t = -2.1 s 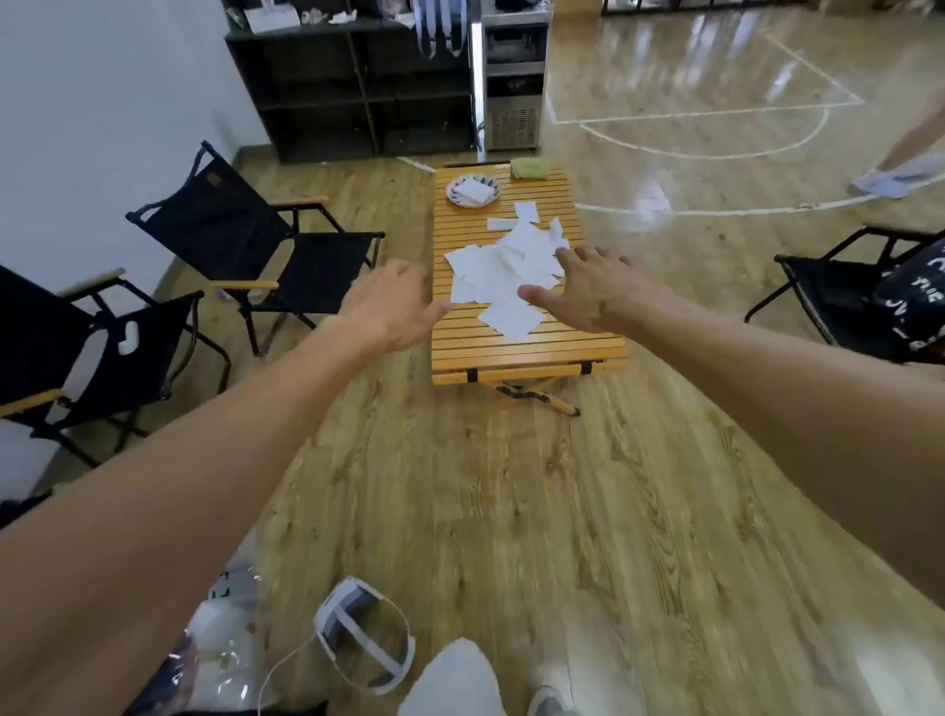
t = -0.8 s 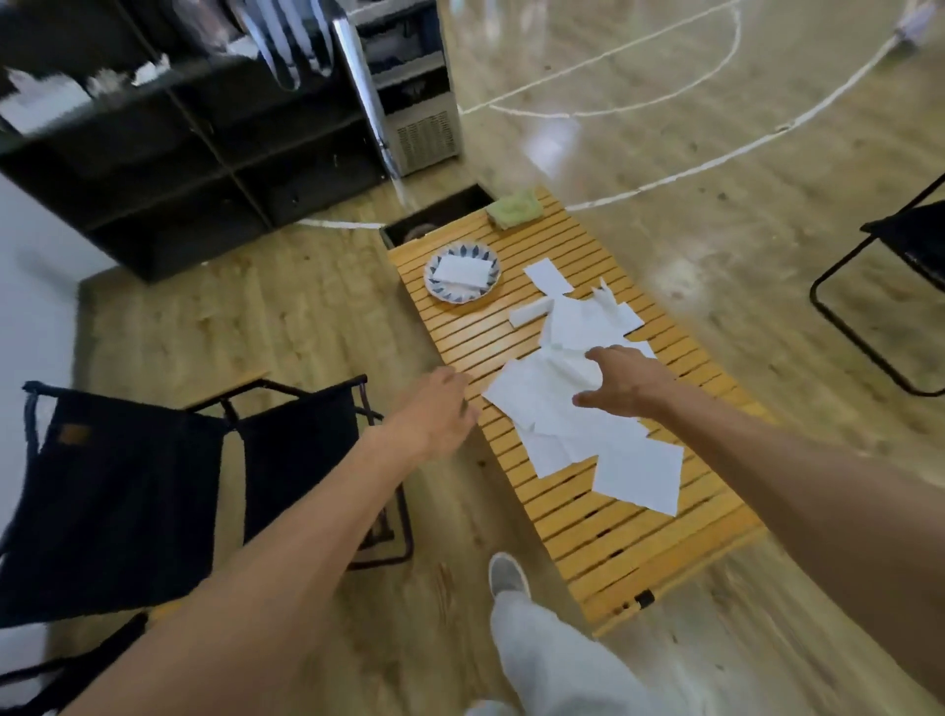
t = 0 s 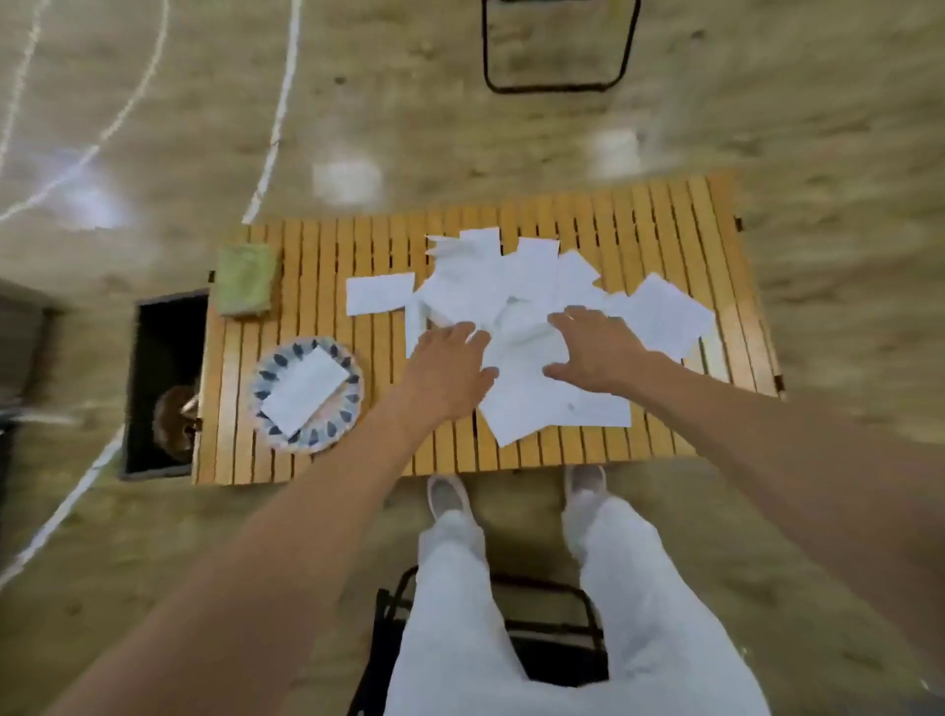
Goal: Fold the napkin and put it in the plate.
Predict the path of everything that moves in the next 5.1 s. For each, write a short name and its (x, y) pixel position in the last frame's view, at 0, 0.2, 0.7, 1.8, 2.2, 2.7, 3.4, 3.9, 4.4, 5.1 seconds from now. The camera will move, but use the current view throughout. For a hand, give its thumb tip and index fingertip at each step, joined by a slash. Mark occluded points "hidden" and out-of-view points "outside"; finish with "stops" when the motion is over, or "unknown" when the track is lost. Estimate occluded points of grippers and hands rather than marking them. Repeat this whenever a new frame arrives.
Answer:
white paper napkin: (415, 326) (415, 326) (415, 326) (415, 326) (415, 326) (421, 385) (425, 450) (431, 455) (432, 478) (432, 478)
left hand: (493, 365)/(483, 334) (498, 379)/(493, 350) (489, 413)/(482, 385) (448, 401)/(441, 380) (411, 375)/(407, 363) (415, 402)/(415, 391) (395, 444)/(390, 423) (410, 438)/(412, 417) (480, 417)/(480, 408) (501, 432)/(502, 429)
right hand: (542, 368)/(554, 315) (520, 392)/(534, 346) (516, 414)/(531, 382) (456, 397)/(461, 380) (428, 387)/(431, 367) (454, 401)/(454, 373) (450, 430)/(452, 419) (473, 425)/(477, 400) (520, 409)/(510, 396) (524, 407)/(522, 405)

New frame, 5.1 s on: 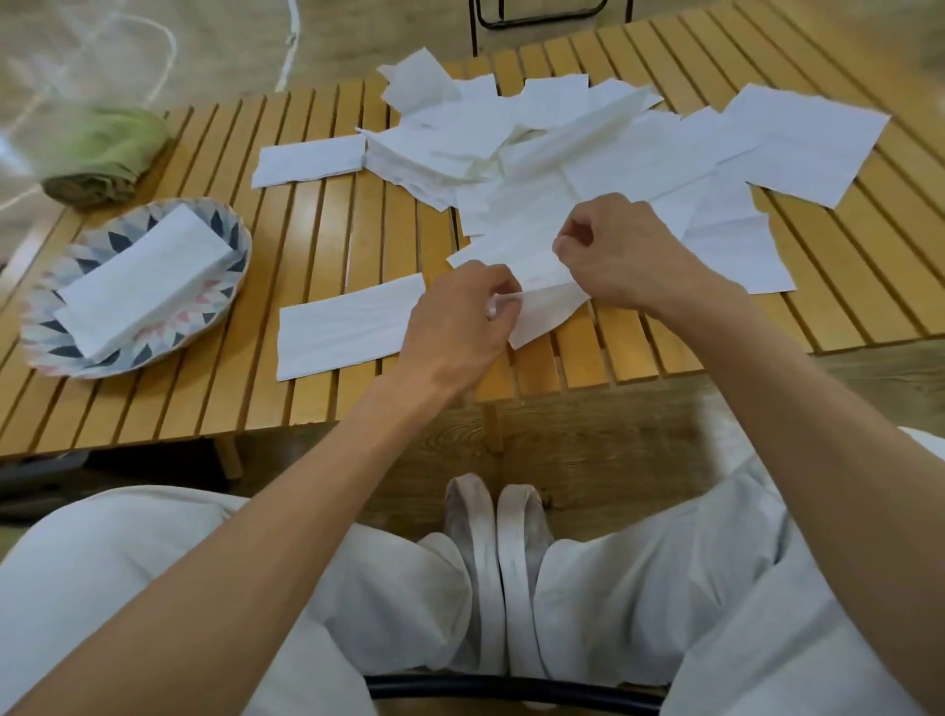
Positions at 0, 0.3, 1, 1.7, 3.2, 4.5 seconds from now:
white paper napkin: (529, 263) (539, 277) (465, 256) (302, 290) (301, 319) (329, 339)
left hand: (517, 289)/(520, 292) (515, 335)/(509, 335) (423, 231)/(414, 229) (288, 309)/(288, 297) (266, 337)/(271, 294) (313, 353)/(307, 314)
right hand: (565, 234)/(558, 246) (585, 248)/(570, 237) (537, 225)/(529, 210) (437, 231)/(409, 244) (403, 278)/(377, 266) (410, 328)/(416, 306)

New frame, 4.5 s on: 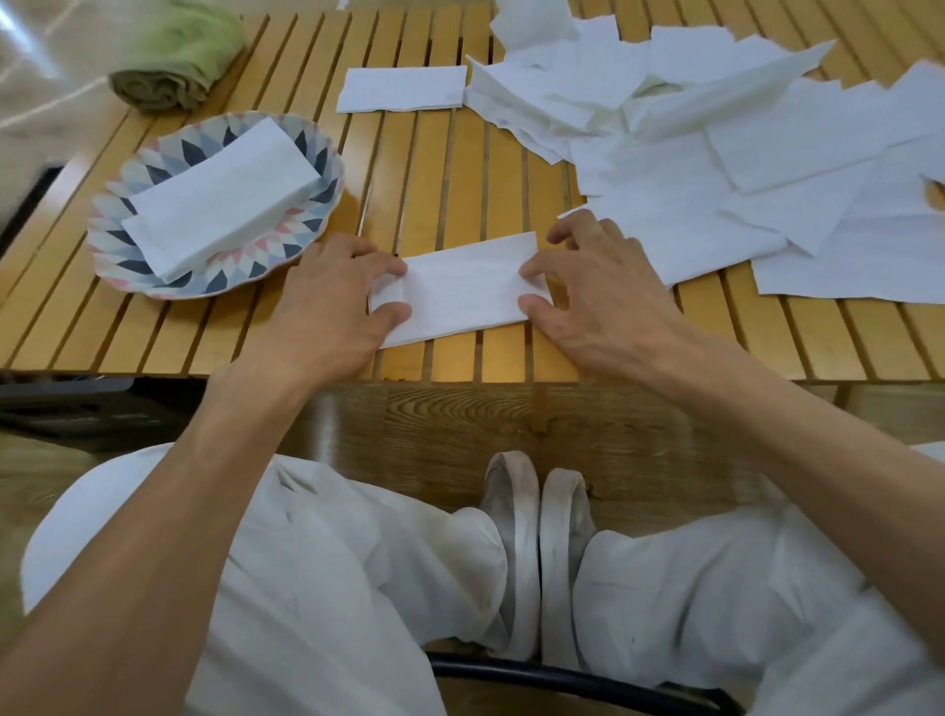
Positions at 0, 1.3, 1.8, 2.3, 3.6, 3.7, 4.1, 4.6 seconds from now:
white paper napkin: (461, 288) (465, 308) stops
white paper napkin: (672, 224) (729, 119) (630, 212) (620, 237) (592, 289) (609, 271) (587, 289) (586, 263)
left hand: (407, 303)/(403, 259) (628, 92)/(633, 94) (532, 157)/(529, 150) (525, 186)/(522, 185) (473, 158)/(534, 233) (526, 167)/(545, 236) (526, 180)/(534, 191) (389, 174)/(518, 213)
right hand: (524, 290)/(526, 266) (726, 171)/(733, 125) (709, 132)/(726, 144) (687, 163)/(687, 153) (652, 236)/(633, 217) (653, 233)/(624, 214) (668, 249)/(641, 238) (661, 201)/(612, 199)

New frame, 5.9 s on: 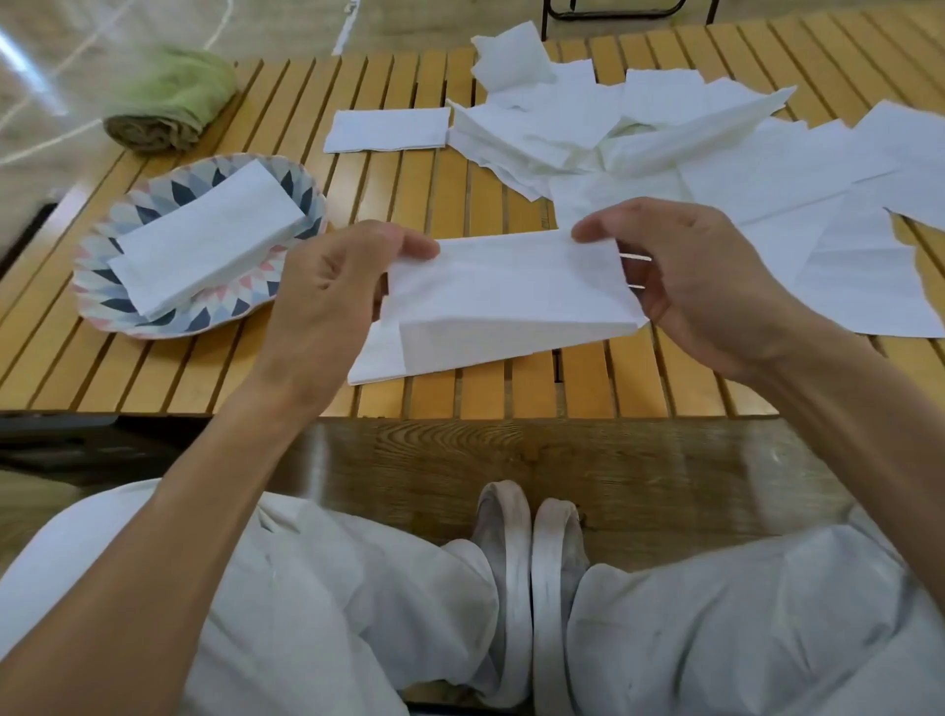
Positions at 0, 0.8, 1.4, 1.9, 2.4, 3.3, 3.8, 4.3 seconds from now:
white paper napkin: (512, 292) (448, 313) (453, 322) (449, 314) (439, 330) stops
white paper napkin: hidden hidden (650, 216) (650, 216) (650, 216) (662, 193) (658, 154) (593, 197)
left hand: (395, 227)/(443, 250) (383, 305)/(374, 265) (402, 319)/(394, 266) (437, 337)/(424, 278) (614, 227)/(598, 209) (612, 175)/(602, 159) (587, 141)/(573, 95) (503, 173)/(496, 121)
right hand: (606, 229)/(577, 247) (503, 286)/(491, 257) (489, 299)/(486, 269) (487, 323)/(484, 270) (692, 265)/(673, 232) (703, 269)/(682, 229) (693, 218)/(748, 140) (665, 203)/(657, 196)

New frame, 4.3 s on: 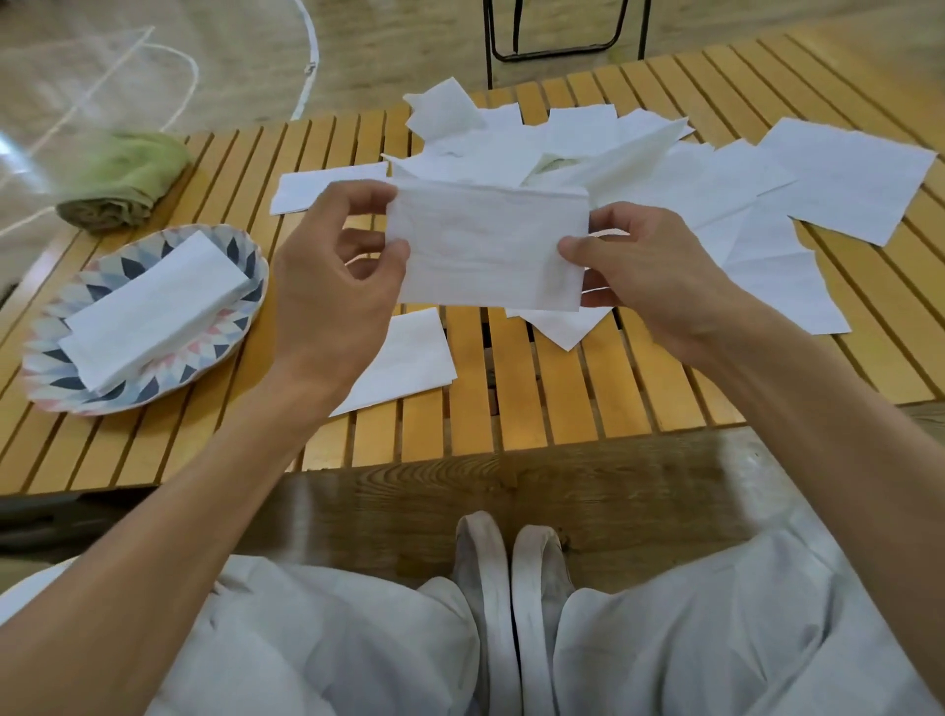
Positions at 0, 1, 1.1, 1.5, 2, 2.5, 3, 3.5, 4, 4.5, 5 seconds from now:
white paper napkin: (487, 245) (454, 279) (454, 280) (406, 301) (314, 314) (294, 329) (294, 355) (319, 376) (318, 378) (345, 370) (341, 374)
left hand: (404, 231)/(391, 187) (382, 282)/(346, 216) (381, 284)/(346, 219) (351, 263)/(348, 241) (280, 265)/(277, 259) (264, 314)/(247, 288) (243, 316)/(265, 326) (298, 375)/(304, 343) (297, 373)/(306, 350) (335, 389)/(349, 356) (527, 283)/(516, 256)
right hand: (565, 241)/(560, 233) (527, 227)/(530, 223) (525, 226)/(532, 220) (489, 235)/(488, 222) (405, 266)/(400, 264) (397, 292)/(393, 297) (410, 306)/(399, 307) (426, 321)/(408, 317) (418, 325)/(409, 313) (406, 374)/(392, 344) (599, 284)/(572, 260)

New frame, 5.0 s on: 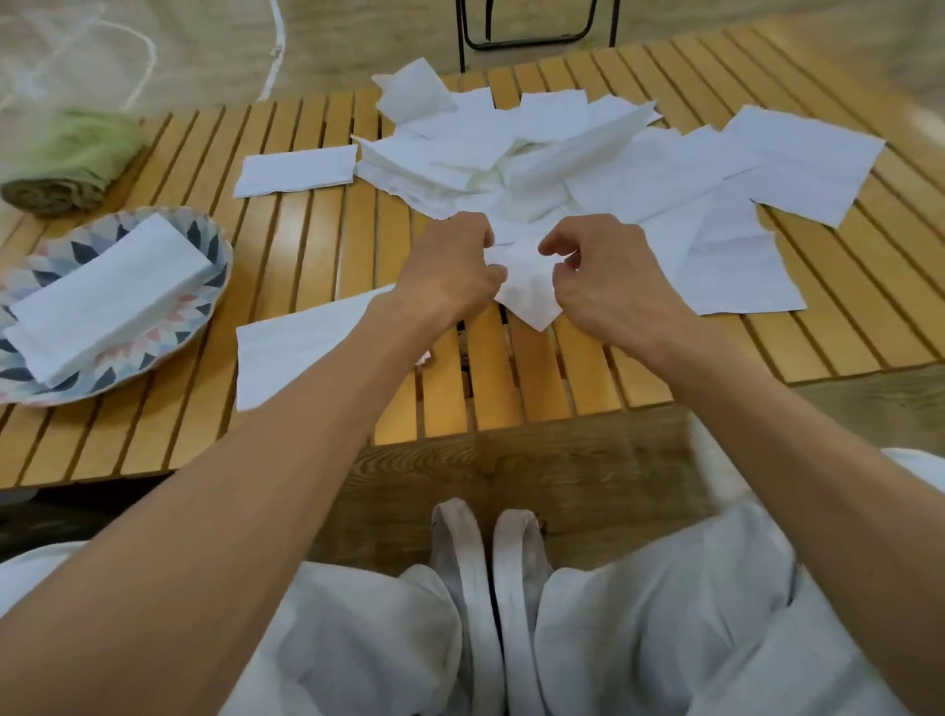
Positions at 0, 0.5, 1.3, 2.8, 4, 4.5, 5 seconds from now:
white paper napkin: (529, 276) (521, 260) (340, 300) (312, 344) (351, 326) stops
white paper napkin: (657, 171) (657, 171) (657, 171) (657, 171) (657, 171) (669, 173) (613, 178)
left hand: (500, 264)/(489, 238) (481, 234)/(485, 228) (233, 285)/(267, 313) (260, 340)/(216, 290) (596, 234)/(590, 221) (623, 198)/(601, 173) (599, 159)/(582, 154)
right hand: (571, 264)/(544, 241) (567, 228)/(567, 238) (417, 297)/(413, 273) (386, 302)/(400, 281) (639, 240)/(655, 194) (689, 250)/(697, 214) (666, 203)/(749, 111)

